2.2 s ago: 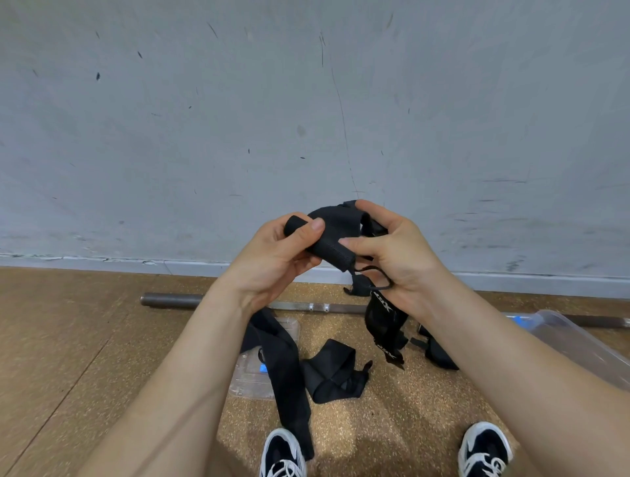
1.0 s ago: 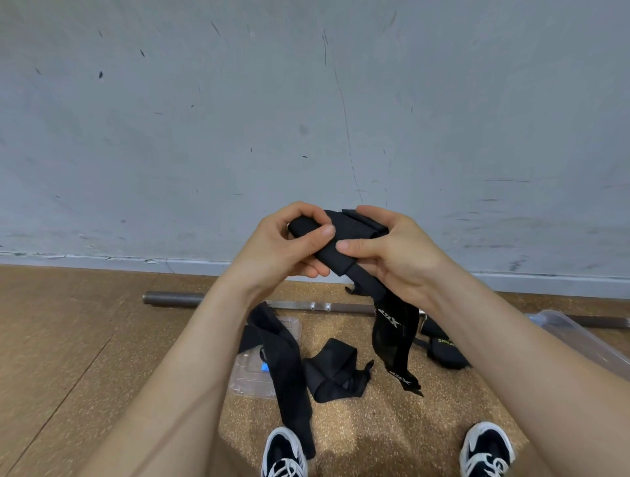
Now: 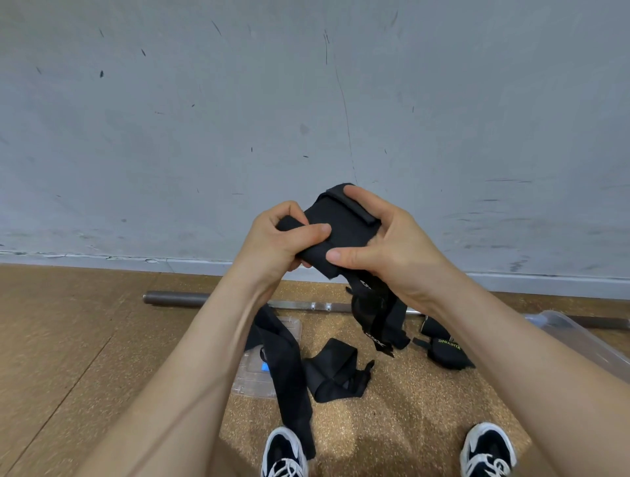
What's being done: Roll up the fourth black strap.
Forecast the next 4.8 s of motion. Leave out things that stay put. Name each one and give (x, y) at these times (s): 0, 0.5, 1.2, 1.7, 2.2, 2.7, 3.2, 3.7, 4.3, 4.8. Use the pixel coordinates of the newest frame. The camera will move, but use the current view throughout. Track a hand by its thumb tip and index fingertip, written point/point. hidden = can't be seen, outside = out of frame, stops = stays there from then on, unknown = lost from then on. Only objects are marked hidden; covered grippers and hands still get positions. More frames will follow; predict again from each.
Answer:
black wrist strap with white logo: (343, 234) (343, 237) (351, 253) (347, 260) (349, 254) (349, 252) (356, 240) (351, 226) (360, 241) (401, 264)
left hand: (333, 230)/(305, 232) (330, 226)/(330, 226) (346, 229)/(322, 239) (342, 219)/(324, 212) (344, 273)/(346, 233) (338, 238)/(338, 228) (331, 219)/(342, 230) (325, 200)/(338, 224) (352, 216)/(353, 233) (373, 251)/(379, 219)
right hand: (327, 261)/(339, 191) (347, 251)/(344, 199) (356, 236)/(339, 211) (340, 236)/(331, 218) (352, 231)/(337, 209) (361, 199)/(328, 226) (388, 184)/(364, 264) (344, 246)/(345, 231) (356, 226)/(349, 226) (386, 273)/(379, 208)

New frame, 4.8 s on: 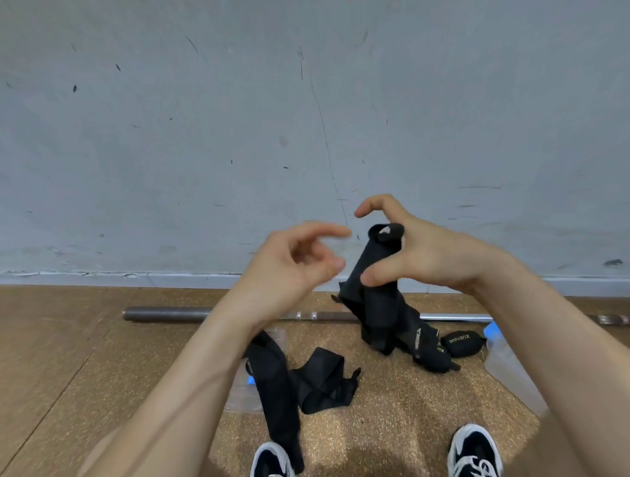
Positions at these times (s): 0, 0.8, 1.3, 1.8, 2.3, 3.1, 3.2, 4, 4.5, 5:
black wrist strap with white logo: (374, 273) (364, 290) (356, 265) (344, 260) (345, 263) (344, 280) (343, 287) (338, 264) (343, 266) (333, 259)
left hand: (347, 262)/(351, 230) (364, 273)/(359, 247) (347, 237)/(342, 220) (333, 222)/(325, 210) (332, 235)/(329, 216) (339, 258)/(344, 224) (345, 264)/(347, 232) (329, 241)/(326, 209) (337, 240)/(333, 208) (334, 237)/(321, 204)
right hand: (360, 283)/(352, 219) (350, 249)/(346, 233) (371, 181)/(399, 225) (341, 234)/(330, 240) (344, 219)/(327, 243) (326, 226)/(323, 253) (325, 229)/(320, 260) (346, 215)/(318, 243) (347, 218)/(323, 227) (333, 212)/(325, 231)

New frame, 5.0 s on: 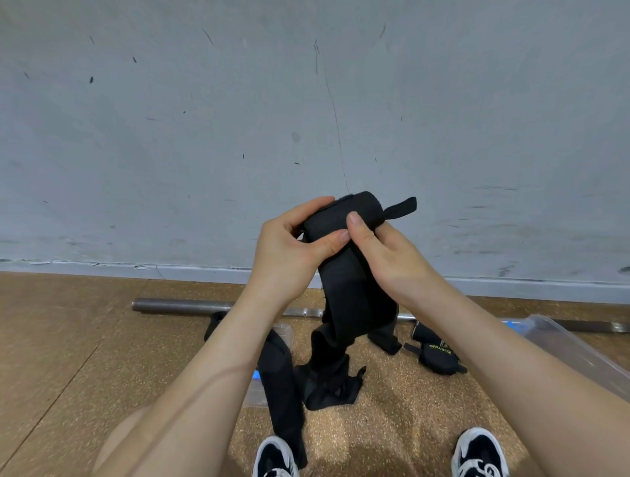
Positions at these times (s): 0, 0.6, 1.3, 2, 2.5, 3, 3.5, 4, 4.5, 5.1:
black wrist strap with white logo: (346, 256) (359, 259) (362, 276) (357, 266) (356, 272) (364, 256) (365, 239) (383, 219) (402, 222) (383, 233)
left hand: (348, 233)/(336, 200) (354, 224)/(349, 215) (365, 262)/(363, 226) (352, 239)/(351, 219) (363, 246)/(352, 223) (385, 275)/(361, 219) (367, 263)/(355, 239) (352, 263)/(354, 239) (347, 309)/(346, 316) (349, 320)/(322, 313)
right hand: (350, 208)/(339, 227) (361, 215)/(341, 222) (360, 264)/(357, 250) (360, 236)/(352, 242) (357, 246)/(351, 253) (359, 289)/(355, 241) (361, 254)/(372, 216) (378, 223)/(401, 199) (399, 227)/(420, 204) (390, 229)/(413, 215)

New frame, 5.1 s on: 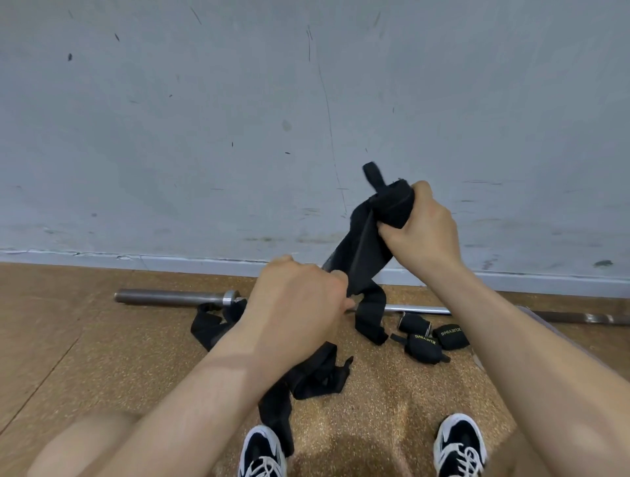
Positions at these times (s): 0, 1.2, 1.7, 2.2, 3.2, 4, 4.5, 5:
black wrist strap with white logo: (374, 221) (369, 252) (357, 258) (344, 253) (344, 264) (345, 258) (338, 246) (347, 252)
left hand: (339, 308)/(313, 299) (366, 262)/(376, 264) (368, 225)/(375, 234) (348, 223)/(351, 229) (339, 253)/(314, 228) (336, 243)/(331, 212) (334, 212)/(327, 201) (345, 242)/(335, 197)
right hand: (381, 218)/(404, 205) (363, 265)/(366, 237) (362, 250)/(349, 204) (352, 259)/(325, 201) (344, 264)/(332, 256) (339, 216)/(321, 236) (345, 213)/(325, 220) (349, 222)/(339, 217)

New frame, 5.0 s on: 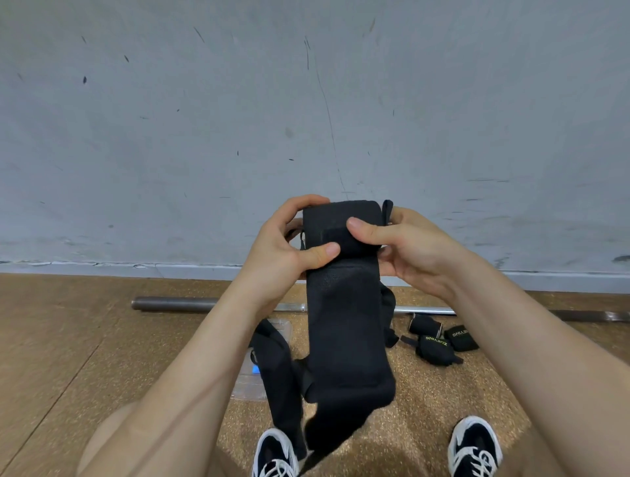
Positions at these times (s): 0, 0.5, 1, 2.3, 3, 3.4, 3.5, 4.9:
black wrist strap with white logo: (345, 256) (331, 230) (337, 236) (343, 244) (348, 242) (355, 249) (356, 250) (361, 235)
left hand: (343, 246)/(332, 203) (311, 213)/(307, 197) (325, 238)/(319, 198) (340, 230)/(334, 200) (341, 234)/(343, 210) (347, 255)/(350, 208) (349, 256)/(350, 207) (374, 282)/(389, 262)
right hand: (346, 227)/(337, 222) (339, 249)/(329, 250) (334, 236)/(325, 244) (339, 228)/(329, 222) (354, 220)/(342, 209) (358, 211)/(332, 225) (359, 216)/(341, 215) (358, 243)/(356, 215)

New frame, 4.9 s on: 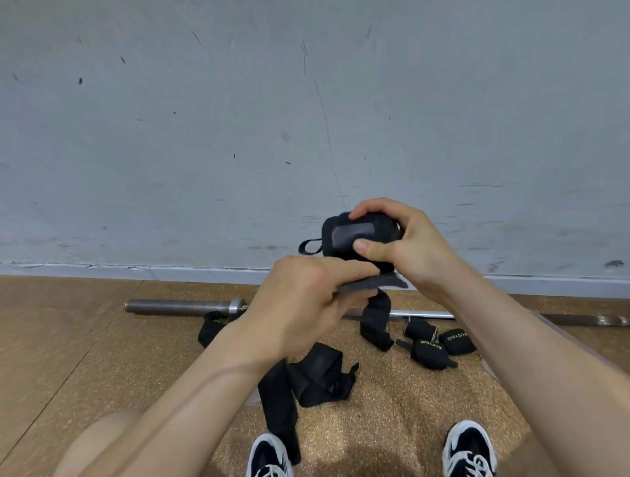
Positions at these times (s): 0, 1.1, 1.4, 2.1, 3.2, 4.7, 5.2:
black wrist strap with white logo: (356, 239) (336, 260) (339, 259) (323, 260) (352, 235) (340, 236) (340, 248)
left hand: (369, 287)/(384, 267) (321, 217)/(330, 233) (313, 212)/(330, 222) (305, 209)/(312, 217) (321, 273)/(336, 278) (330, 232)/(326, 202) (352, 221)/(332, 213)
right hand: (354, 247)/(352, 219) (334, 278)/(327, 198) (335, 271)/(321, 229) (341, 282)/(311, 227) (353, 234)/(354, 210) (345, 247)/(342, 213) (345, 218)/(336, 220)

